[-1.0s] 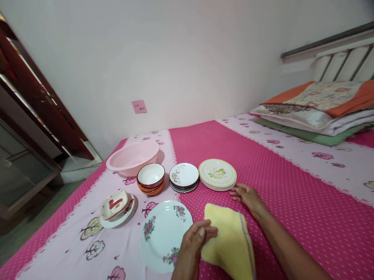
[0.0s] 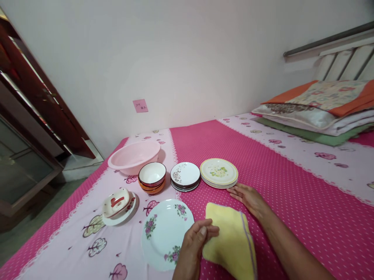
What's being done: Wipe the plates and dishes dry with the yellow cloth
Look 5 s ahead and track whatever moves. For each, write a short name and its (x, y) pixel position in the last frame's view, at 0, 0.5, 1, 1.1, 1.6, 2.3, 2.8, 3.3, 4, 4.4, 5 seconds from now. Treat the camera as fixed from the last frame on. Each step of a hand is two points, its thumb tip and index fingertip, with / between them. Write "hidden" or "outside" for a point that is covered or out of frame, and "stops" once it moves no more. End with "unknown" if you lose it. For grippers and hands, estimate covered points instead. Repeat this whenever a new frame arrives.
white plate with purple flowers: (168, 234) (168, 234) (168, 234) (168, 234) (168, 234) (168, 234) (170, 233) (178, 220) (199, 224) (199, 228) (205, 235)
yellow cloth: (230, 239) (230, 239) (230, 239) (230, 239) (230, 239) (230, 239) (230, 239) (230, 239) (234, 231) (233, 220) (231, 195)
left hand: (204, 227)/(211, 223) (205, 226)/(212, 222) (204, 226)/(211, 222) (204, 225)/(211, 222) (186, 221)/(189, 217) outside/(126, 269) (153, 229)/(150, 232) (158, 212)/(160, 213) (174, 211)/(185, 208) (174, 212)/(184, 212) (180, 213)/(188, 212)
right hand: (232, 186)/(230, 184) (231, 189)/(231, 180) (230, 187)/(230, 184) (230, 187)/(231, 190) (207, 246)/(206, 226) (203, 243)/(206, 222) (202, 243)/(206, 223) (202, 243)/(207, 223) (212, 257)/(205, 229) unknown

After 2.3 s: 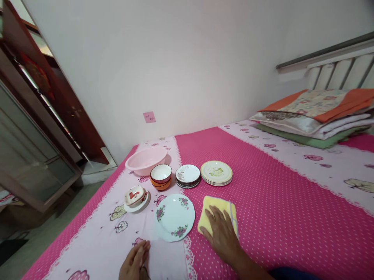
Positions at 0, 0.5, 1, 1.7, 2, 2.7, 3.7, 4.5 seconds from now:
white plate with purple flowers: (175, 217) (176, 217) (182, 208) (198, 211) (199, 215) (203, 219) stops
yellow cloth: (219, 217) (219, 217) (219, 217) (224, 214) (222, 204) (217, 183) (191, 205) hidden
left hand: (144, 247)/(144, 243) (163, 215)/(160, 217) (167, 203)/(168, 205) (179, 202)/(188, 201) (179, 203)/(188, 205) (184, 204)/(190, 204) stops
right hand: (202, 227)/(205, 211) (201, 227)/(205, 211) (201, 227)/(205, 211) (209, 239)/(204, 217) unknown

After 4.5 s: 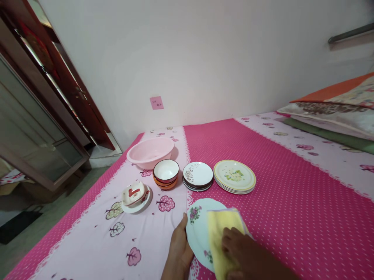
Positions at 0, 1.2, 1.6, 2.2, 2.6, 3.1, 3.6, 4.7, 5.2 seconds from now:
white plate with purple flowers: (214, 235) (215, 236) (213, 235) (215, 234) (216, 235) (216, 232) (216, 232) (228, 253) (228, 260)
yellow cloth: hidden (212, 204) (206, 211) (197, 220) (220, 205) (214, 220) (206, 240) (237, 215) (232, 222)
left hand: (190, 212)/(200, 211) (190, 213)/(198, 210) (190, 213)/(196, 210) (186, 210)/(199, 209) (196, 215)/(196, 208) (194, 213)/(201, 208) (193, 210)/(202, 209) (202, 219)/(208, 218) (206, 224)/(212, 219)

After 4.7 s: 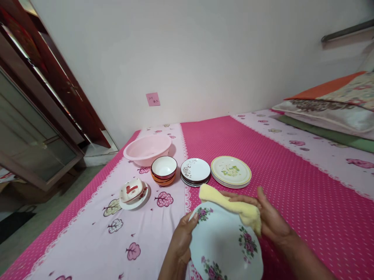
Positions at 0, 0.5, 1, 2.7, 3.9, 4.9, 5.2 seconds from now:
white plate with purple flowers: (225, 244) (225, 251) (215, 236) (196, 213) (200, 210) (206, 202) (200, 213)
yellow cloth: (234, 208) (229, 215) (229, 209) (218, 228) hidden (234, 208) (220, 214)
left hand: (200, 213)/(206, 212) (204, 218)/(210, 213) (192, 208)/(196, 207) (179, 210)/(180, 207) (183, 209)/(180, 204) (183, 205)/(187, 200) (174, 203)/(191, 197)
right hand: (251, 186)/(227, 198) (226, 224)/(212, 205) (223, 211)/(214, 195) (211, 215)/(202, 206) unknown

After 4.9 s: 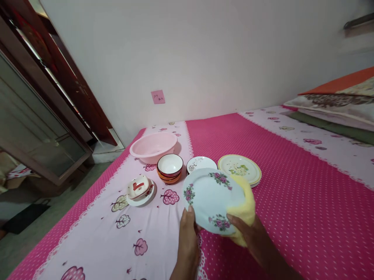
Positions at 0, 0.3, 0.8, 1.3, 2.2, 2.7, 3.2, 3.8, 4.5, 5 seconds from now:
white plate with purple flowers: (213, 201) (208, 212) (201, 210) (211, 212) (222, 232) (223, 229) stops
yellow cloth: (244, 208) (228, 213) (211, 231) (221, 239) (228, 221) (241, 205) (231, 214) (216, 228) (225, 210) (244, 246)
left hand: (190, 203)/(194, 198) (181, 201)/(198, 196) (197, 209)/(204, 206) (202, 215)/(202, 213) (196, 205)/(216, 208) (197, 207)/(212, 206) (196, 205)/(216, 205) (206, 212)/(211, 210) (197, 206)/(213, 204) (196, 206)/(217, 205)
right hand: (227, 213)/(224, 202) (233, 227)/(225, 204) (225, 244)/(217, 209) (235, 230)/(233, 225) (216, 244)/(205, 226) (226, 206)/(219, 201) unknown

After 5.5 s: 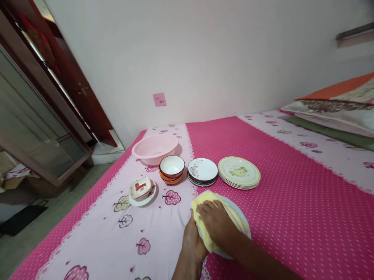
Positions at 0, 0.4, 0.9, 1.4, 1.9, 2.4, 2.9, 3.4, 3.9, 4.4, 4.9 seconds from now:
yellow cloth: (230, 220) (221, 206) (247, 244) (212, 216) (231, 213) (248, 249) (212, 218) (232, 219) (234, 247) (265, 247) (261, 205)

